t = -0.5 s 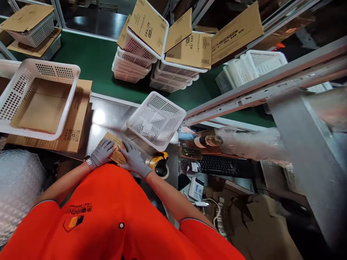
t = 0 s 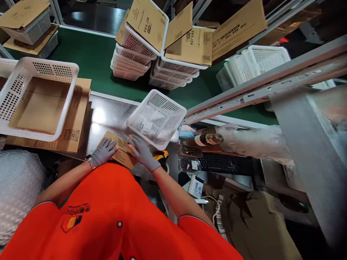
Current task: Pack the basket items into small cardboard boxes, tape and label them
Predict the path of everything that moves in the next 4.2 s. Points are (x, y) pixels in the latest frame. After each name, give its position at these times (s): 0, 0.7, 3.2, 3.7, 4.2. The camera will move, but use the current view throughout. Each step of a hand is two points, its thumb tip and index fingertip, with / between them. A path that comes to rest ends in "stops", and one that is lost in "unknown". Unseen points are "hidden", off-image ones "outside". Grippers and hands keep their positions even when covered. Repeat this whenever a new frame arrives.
yellow tape dispenser: (161, 159) (161, 159) (132, 153) (123, 146) (123, 147)
left hand: (112, 158)/(116, 150) (114, 154)/(121, 150) (122, 137)/(119, 144) (99, 128)/(102, 131) (107, 132)/(108, 140)
right hand: (127, 147)/(125, 138) (130, 145)/(131, 145) (135, 162)/(134, 155) (125, 153)/(124, 146) (123, 151)/(122, 145)

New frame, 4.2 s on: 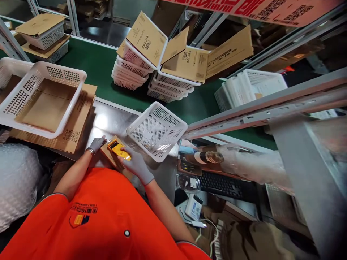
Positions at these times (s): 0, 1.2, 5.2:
small cardboard box: (112, 153) (121, 154) (110, 144)
yellow tape dispenser: (120, 152) (155, 172) (153, 174)
white shipping label: (147, 136) (147, 136) (111, 142)
left hand: (106, 136)/(107, 144) (104, 137)/(100, 129) unknown
right hand: (119, 157)/(119, 150) (148, 176)/(153, 167) (117, 155)/(116, 154)

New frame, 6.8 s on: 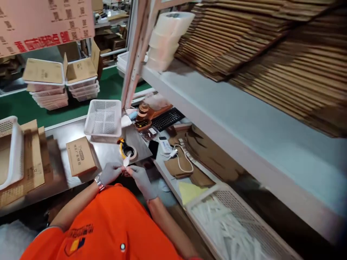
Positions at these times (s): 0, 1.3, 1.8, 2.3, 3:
white shipping label: (125, 163) (126, 166) (111, 161) (97, 155) (84, 156)
left hand: (124, 167)/(123, 173) (121, 161)/(118, 167) unknown
right hand: (123, 167)/(122, 171) (217, 200)/(211, 205) (149, 174)/(147, 172) (88, 160)/(89, 162) (84, 156)/(85, 149)

